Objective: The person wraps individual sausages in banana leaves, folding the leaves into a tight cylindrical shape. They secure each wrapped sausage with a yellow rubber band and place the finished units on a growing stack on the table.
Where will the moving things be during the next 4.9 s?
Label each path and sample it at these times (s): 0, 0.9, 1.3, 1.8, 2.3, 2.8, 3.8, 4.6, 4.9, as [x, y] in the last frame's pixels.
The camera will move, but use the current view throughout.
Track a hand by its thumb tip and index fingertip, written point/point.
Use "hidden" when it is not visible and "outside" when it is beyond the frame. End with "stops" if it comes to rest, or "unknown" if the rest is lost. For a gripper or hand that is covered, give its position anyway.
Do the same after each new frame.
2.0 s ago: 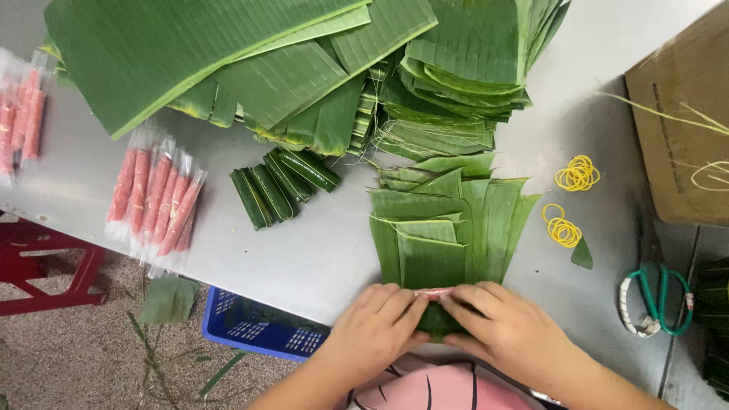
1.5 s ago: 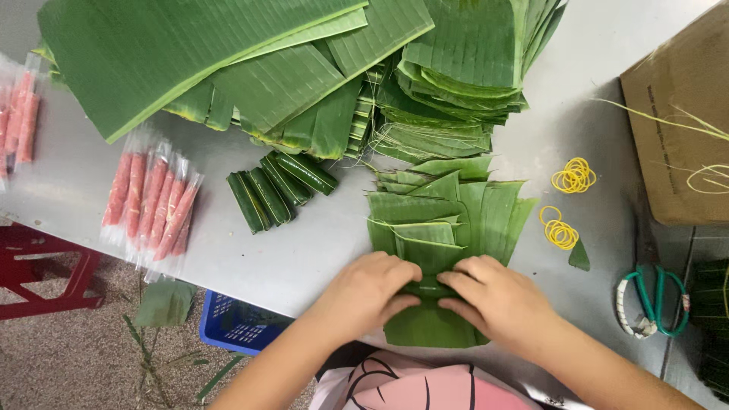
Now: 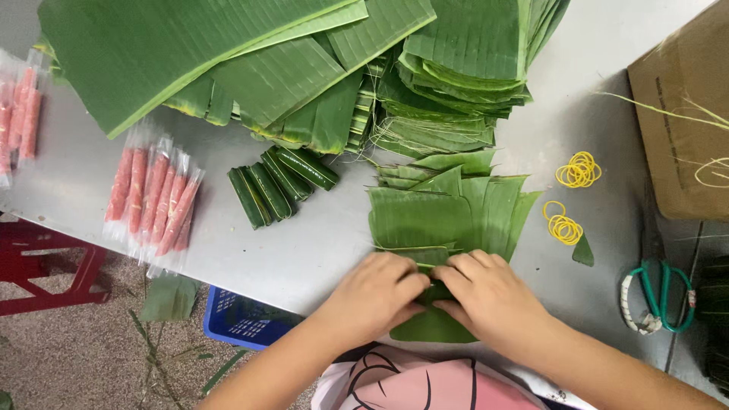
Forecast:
banana leaf wrapper: [426, 279] [420, 233] [411, 232] [413, 247] [416, 274] [434, 285] [468, 307] [407, 285] [405, 265]
yellow rubber band: hidden hidden hidden hidden hidden hidden hidden [447, 285] [411, 273]
left hand: [417, 304]/[419, 279] [415, 251]/[412, 218] [427, 257]/[414, 210] [429, 284]/[414, 232] [417, 318]/[416, 238] [407, 299]/[465, 283] [466, 350]/[457, 255] [408, 359]/[434, 233] [418, 315]/[383, 213]
right hand: [442, 307]/[438, 274] [437, 255]/[433, 225] [452, 251]/[444, 198] [432, 315]/[411, 264] [425, 332]/[416, 260] [424, 306]/[417, 284] [522, 238]/[519, 226] [465, 267]/[458, 270] [445, 339]/[448, 335]

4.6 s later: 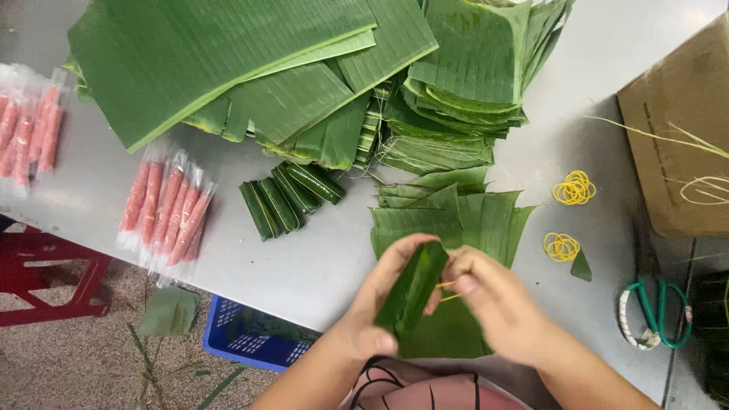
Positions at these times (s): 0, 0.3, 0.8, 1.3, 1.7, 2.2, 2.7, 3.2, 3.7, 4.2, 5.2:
banana leaf wrapper: [410, 290] [408, 272] [412, 275] [325, 227] [378, 297] [366, 301] [248, 206] hidden hidden hidden hidden
yellow rubber band: [449, 292] [414, 280] [415, 280] [381, 280] [427, 273] [381, 305] hidden hidden hidden hidden hidden
large banana leaf: [205, 57] [205, 57] [205, 57] [205, 57] [205, 57] [205, 57] [192, 63] [247, 140] [329, 130] [323, 123] [317, 149]
left hand: [413, 361]/[435, 241] [421, 322]/[386, 222] [415, 328]/[399, 229] [354, 267]/[343, 206] [418, 323]/[336, 262] [376, 359]/[358, 241] [269, 250]/[242, 203] [147, 201]/[174, 172] [248, 209]/[261, 186] [199, 199]/[210, 178] [248, 218]/[250, 197]
right hand: [466, 274]/[459, 277] [447, 344]/[451, 340] [441, 338]/[440, 331] [447, 369]/[425, 349] [422, 303]/[398, 244] [387, 254]/[375, 268] [277, 88]/[274, 65] [362, 22]/[336, 10] [356, 183]/[346, 179] [333, 209]/[339, 235] [324, 216]/[326, 230]

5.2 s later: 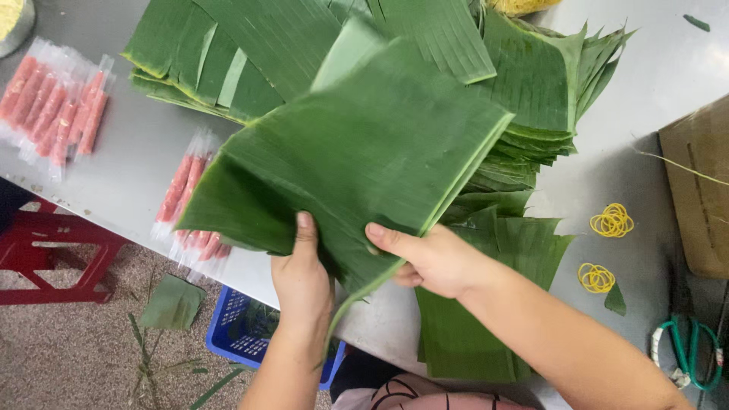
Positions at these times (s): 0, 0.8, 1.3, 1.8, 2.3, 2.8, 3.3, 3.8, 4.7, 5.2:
large banana leaf: [376, 154] [360, 54] [364, 67] stops
torn banana leaf piece: hidden [118, 287] [425, 295] [458, 325] [466, 277] [465, 272] [465, 272] [469, 267] [455, 289] [457, 299]
pink sausage in plastic sleeve: hidden [230, 217] [230, 217] [230, 217] [240, 203] [446, 308] [470, 305] hidden hidden hidden
banana leaf wrapper: [465, 330] [465, 330] [465, 330] [465, 330] [465, 330] [465, 330] [465, 330] [465, 330] [485, 316] [498, 323]
left hand: [298, 214]/[297, 194] [138, 324]/[129, 234] [391, 263]/[425, 262] [470, 346]/[457, 331] [239, 207]/[224, 202] [410, 298]/[420, 289] [438, 309]/[428, 304] [453, 305]/[459, 285] [447, 369]/[459, 350] [457, 341]/[446, 332]
right hand: [378, 221]/[375, 234] [306, 89]/[299, 120] [428, 318]/[406, 290] [463, 318]/[483, 308] [473, 330]/[449, 302] [473, 324]/[468, 306] [487, 310]/[503, 310] [482, 315]/[476, 295] [477, 317]/[465, 287] [477, 357]/[468, 303]

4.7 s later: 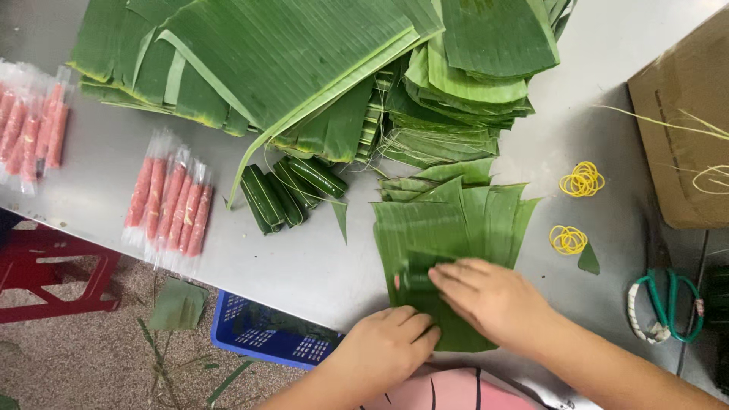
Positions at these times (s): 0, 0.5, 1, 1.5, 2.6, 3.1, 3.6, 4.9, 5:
banana leaf wrapper: [431, 302] [438, 309] [434, 291] [425, 264] [404, 251] [423, 273] [446, 322] [473, 299] [472, 305]
left hand: [420, 354]/[431, 334] [427, 326]/[416, 317] [423, 317]/[419, 294] [418, 284]/[418, 262] [425, 270]/[420, 235] [431, 320]/[417, 232] [424, 317]/[461, 270] [463, 345]/[440, 247] [462, 357]/[445, 252]
right hand: [449, 299]/[434, 271] [449, 339]/[439, 287] [445, 314]/[437, 284] [443, 278]/[434, 250] [432, 317]/[415, 265] [434, 316]/[418, 254] [439, 319]/[431, 298] [569, 205]/[574, 198] [575, 202]/[579, 198]

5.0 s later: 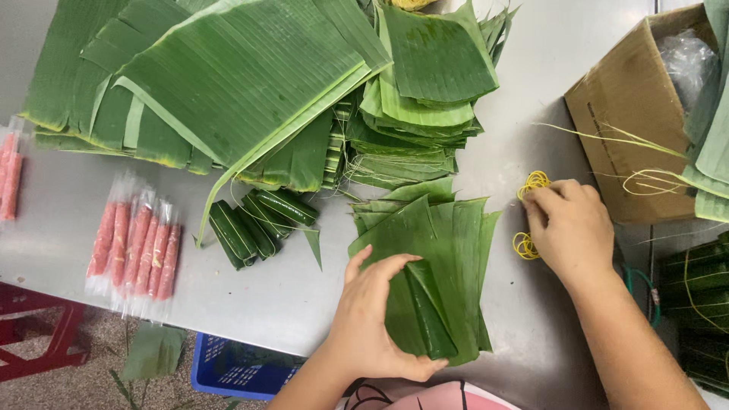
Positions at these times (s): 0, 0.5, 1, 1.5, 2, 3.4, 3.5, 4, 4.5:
large banana leaf: [253, 82] [253, 82] [253, 82] [253, 82] [253, 82] [256, 78] [255, 73] [248, 172] [336, 185]
banana leaf wrapper: [431, 309] [388, 295] [376, 303] [369, 276] [306, 260] [259, 225] [258, 222] hidden hidden
yellow rubber band: [524, 194] [420, 280] [398, 269] [356, 292] [367, 291] hidden hidden hidden hidden
left hand: [438, 361]/[413, 260] [375, 347]/[390, 243] [372, 371]/[375, 250] [362, 330]/[360, 233] [334, 299]/[296, 228] [272, 263]/[238, 213] [267, 264]/[237, 215] [235, 228]/[243, 204] [191, 217]/[218, 190]
right hand: [530, 202]/[532, 198] [427, 274]/[426, 280] [404, 279]/[407, 279] [387, 341]/[392, 336] [440, 375]/[397, 345] [301, 129]/[280, 106] [296, 117]/[280, 99] [355, 214]/[346, 184] [394, 288]/[382, 293]

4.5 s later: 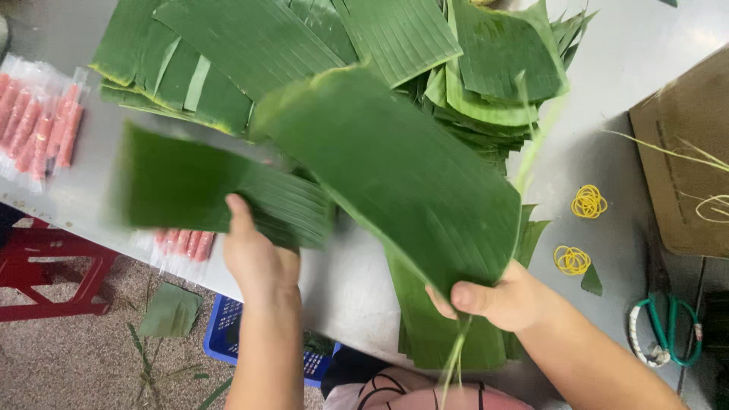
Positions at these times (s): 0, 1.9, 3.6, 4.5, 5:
torn banana leaf piece: [216, 188] [58, 375] [433, 280] [441, 274] [439, 275]
left hand: [243, 193]/[269, 169] [94, 357]/[92, 305] [153, 197]/[126, 189] [402, 315]/[401, 328] [436, 349]/[435, 319]
right hand: [438, 288]/[423, 291] [437, 297]/[420, 289] [453, 336]/[425, 306] [480, 313]/[488, 328] [470, 348]/[461, 315]

